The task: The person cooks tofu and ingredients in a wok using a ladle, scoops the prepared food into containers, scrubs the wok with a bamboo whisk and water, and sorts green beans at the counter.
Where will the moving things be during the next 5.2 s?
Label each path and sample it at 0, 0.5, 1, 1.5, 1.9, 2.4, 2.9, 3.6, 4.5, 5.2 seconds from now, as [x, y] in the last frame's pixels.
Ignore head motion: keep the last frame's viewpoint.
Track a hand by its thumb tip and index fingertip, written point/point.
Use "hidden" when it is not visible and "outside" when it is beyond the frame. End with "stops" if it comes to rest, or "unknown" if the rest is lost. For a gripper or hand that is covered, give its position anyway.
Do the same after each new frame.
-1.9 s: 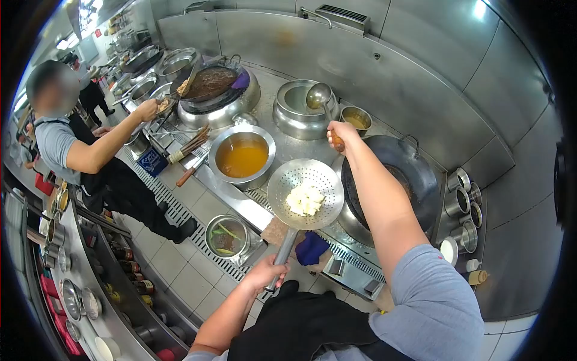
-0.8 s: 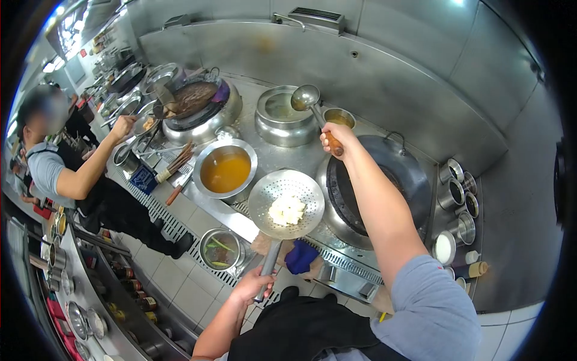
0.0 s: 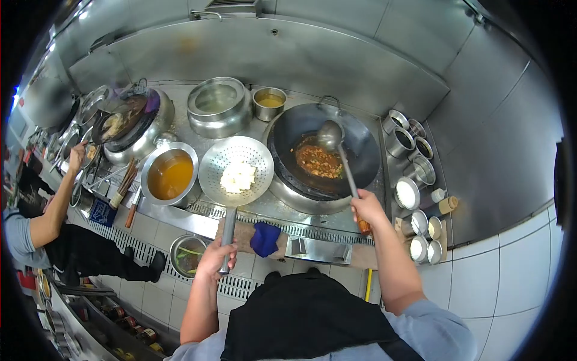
steel ladle with wooden handle: [343, 161] [343, 178] [359, 178] [345, 163] [196, 178] [191, 179] [322, 157] [352, 167] [331, 188] [351, 176]
perforated steel strainer: [236, 178] [243, 182] [241, 184] [238, 185] [233, 191] [231, 195] [237, 193] [241, 182] [246, 153] [257, 146]
white tofu cubes: [238, 178] [245, 181] [242, 183] [242, 183] [234, 198] [234, 203] [240, 191] [241, 180] [246, 151] [256, 145]
left hand: [235, 246]/[236, 241] [238, 249]/[238, 244] [238, 252]/[238, 247] [241, 251]/[241, 249] [244, 259]/[244, 257] [246, 264]/[245, 260] [236, 262]/[237, 257] [234, 260]/[234, 254] [233, 236]/[235, 228] [241, 223]/[241, 217]
right hand: [353, 202]/[349, 198] [367, 224]/[362, 218] [379, 246]/[381, 224] [355, 221]/[352, 204] [231, 211]/[225, 206] [219, 205]/[218, 203] [351, 207]/[341, 196] [360, 214]/[358, 203] [360, 207]/[349, 210] [371, 208]/[371, 210]

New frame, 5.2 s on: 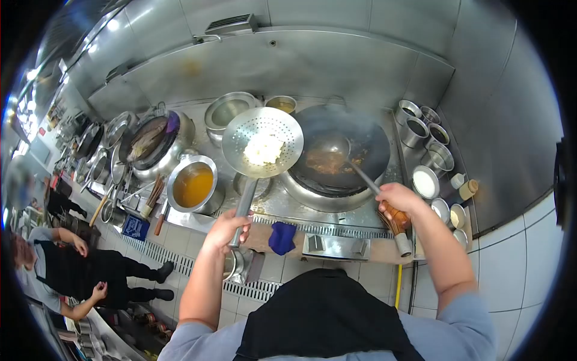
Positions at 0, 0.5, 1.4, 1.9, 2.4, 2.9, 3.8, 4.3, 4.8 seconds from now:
steel ladle with wooden handle: [354, 168] [354, 168] [365, 175] [359, 136] [373, 180] [368, 164] [242, 173] [204, 197] [344, 141]
perforated steel strainer: [261, 149] [263, 137] [281, 104] [246, 168] [245, 180] stops
blue cloth: [282, 237] [282, 237] [282, 237] [282, 237] [282, 237] [290, 230] [264, 258] [277, 274] [303, 232]
white tofu cubes: [262, 149] [264, 136] [327, 154] stops
left hand: [249, 218]/[251, 214] [253, 202]/[253, 200] [255, 175]/[246, 164] [249, 216]/[248, 218] [243, 223]/[237, 224] [293, 239]/[281, 230] [259, 252]/[273, 247] [279, 268]/[284, 259] [298, 216]/[311, 223]
right hand: [377, 197]/[379, 199] [373, 188]/[366, 189] [383, 208]/[384, 208] [379, 210]/[383, 188] [392, 241]/[396, 219] [375, 226]/[379, 209] [281, 220]/[277, 201] [238, 221]/[234, 208] [360, 191]/[362, 173]

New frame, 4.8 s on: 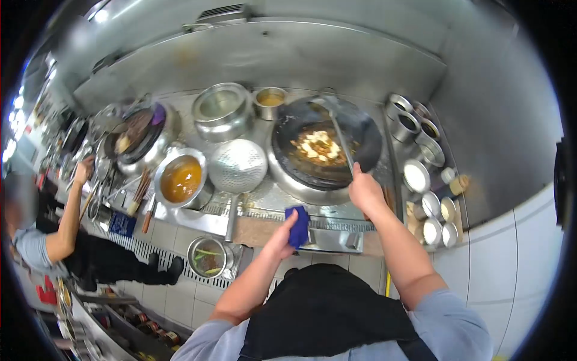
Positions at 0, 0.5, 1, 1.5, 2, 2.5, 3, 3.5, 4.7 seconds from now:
steel ladle with wooden handle: [339, 134] [385, 159] [373, 156] [380, 150] [386, 159] [394, 161] [408, 146] [359, 205] [321, 195]
black wok: [326, 140] [326, 142] [327, 140] [340, 145] [338, 159] [314, 163] [312, 131] [334, 163] [321, 166]
blue cloth: [298, 227] [317, 187] [324, 185] [348, 189] [349, 218] [328, 225] [333, 190] [333, 227] [317, 237]
white tofu cubes: [318, 146] [318, 146] [320, 146] [340, 158] [322, 164] [321, 149] [305, 132] [318, 182] [304, 168]
left hand: [292, 210]/[305, 217] [309, 168]/[319, 180] [324, 171]/[328, 176] [342, 178]/[344, 179] [345, 205]/[347, 204] [324, 208]/[326, 206] [328, 178]/[332, 177] [328, 212]/[330, 214] [318, 229]/[321, 232]
right hand: [356, 185]/[357, 167] [396, 220]/[400, 201] [394, 222]/[395, 200] [398, 216]/[396, 195] [402, 224]/[399, 201] [411, 222]/[405, 199] [434, 195]/[421, 176] [392, 221]/[387, 223] [337, 258]/[335, 259]

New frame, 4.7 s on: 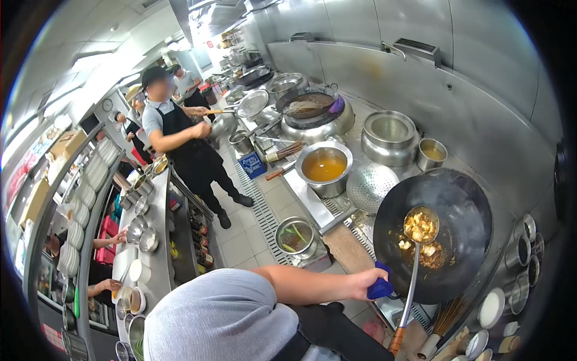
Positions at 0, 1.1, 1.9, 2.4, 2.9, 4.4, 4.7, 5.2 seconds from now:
steel ladle with wooden handle: [416, 264] [375, 303] [136, 310] [108, 286] [121, 279] [224, 304] [231, 335] [256, 333]
black wok: [433, 235] [362, 282] [157, 309] [145, 301] [157, 298] [208, 309] [232, 311] [236, 330]
blue cloth: [380, 283] [337, 336] [186, 351] [170, 337] [179, 335] [234, 341] outside outside
white tofu cubes: [421, 230] [348, 281] [159, 316] [147, 305] [158, 301] [205, 311] [216, 306] [231, 335]
left hand: [387, 279]/[387, 283] [341, 325]/[343, 328] [180, 344]/[182, 344] [165, 330]/[167, 329] [175, 328]/[176, 328] [224, 334]/[230, 334] [272, 358]/[269, 352] [252, 358]/[256, 357]
right hand: [377, 323]/[375, 322] [415, 342]/[402, 338] [157, 324]/[157, 324] [114, 285]/[117, 288] [133, 286]/[138, 288] [262, 318]/[263, 317] [265, 349]/[268, 349] [287, 337]/[288, 333]

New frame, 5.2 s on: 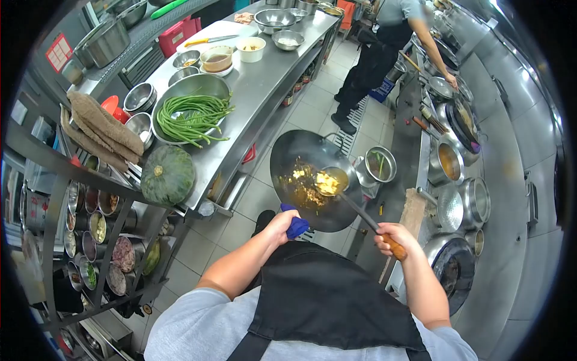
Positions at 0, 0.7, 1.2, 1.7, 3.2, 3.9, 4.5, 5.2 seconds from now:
steel ladle with wooden handle: [352, 203] [332, 148] [344, 179] [335, 161] [344, 161] [359, 158] [294, 65] [252, 32]
black wok: [316, 180] [316, 138] [318, 132] [319, 142] [325, 128] [312, 112] [308, 100] [297, 101]
blue cloth: [296, 225] [283, 190] [287, 200] [285, 199] [293, 188] [281, 172] [273, 144] [261, 139]
white tofu cubes: [324, 182] [316, 106] [324, 161] [313, 119] [317, 133] [340, 144] [285, 58] [250, 47]
left hand: [299, 215]/[301, 217] [286, 180]/[288, 181] [290, 194]/[288, 190] [287, 191]/[289, 191] [296, 184]/[294, 180] [285, 167]/[284, 165] [276, 136]/[276, 137] [262, 129]/[264, 131]
right hand: [379, 230]/[379, 228] [363, 221]/[346, 206] [381, 208]/[382, 206] [370, 224]/[354, 207] [388, 206]/[378, 202] [396, 187]/[396, 185] [338, 93]/[326, 91] [270, 53]/[272, 49]

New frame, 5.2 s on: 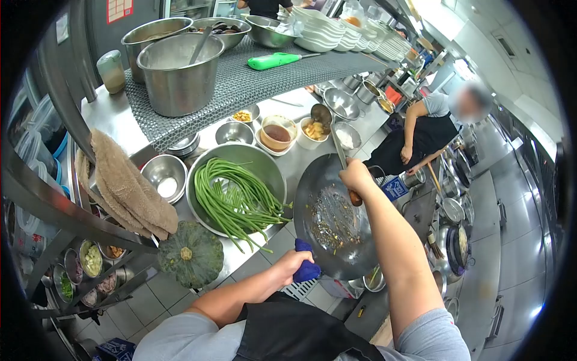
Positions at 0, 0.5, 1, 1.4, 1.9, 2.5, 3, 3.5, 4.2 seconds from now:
steel ladle with wooden handle: [334, 137] [336, 136] [347, 149] [404, 242] outside outside outside [447, 344] [445, 348]
black wok: [338, 217] [332, 205] [332, 210] [360, 240] [409, 349] outside stops
blue cloth: [307, 265] [303, 256] [306, 258] [323, 285] [391, 355] outside [389, 351] [387, 340] [387, 334]
left hand: [311, 256]/[311, 257] [309, 246]/[309, 248] [311, 250]/[311, 251] [331, 281]/[334, 278] [400, 356]/[397, 355] outside [387, 354]/[389, 350] [385, 339]/[387, 336] [404, 324]/[404, 321]
right hand: [343, 174]/[344, 165] [354, 178]/[355, 159] [349, 183]/[347, 175] [385, 316]/[385, 316] outside outside outside [447, 346]/[446, 348] [439, 357]/[437, 357]

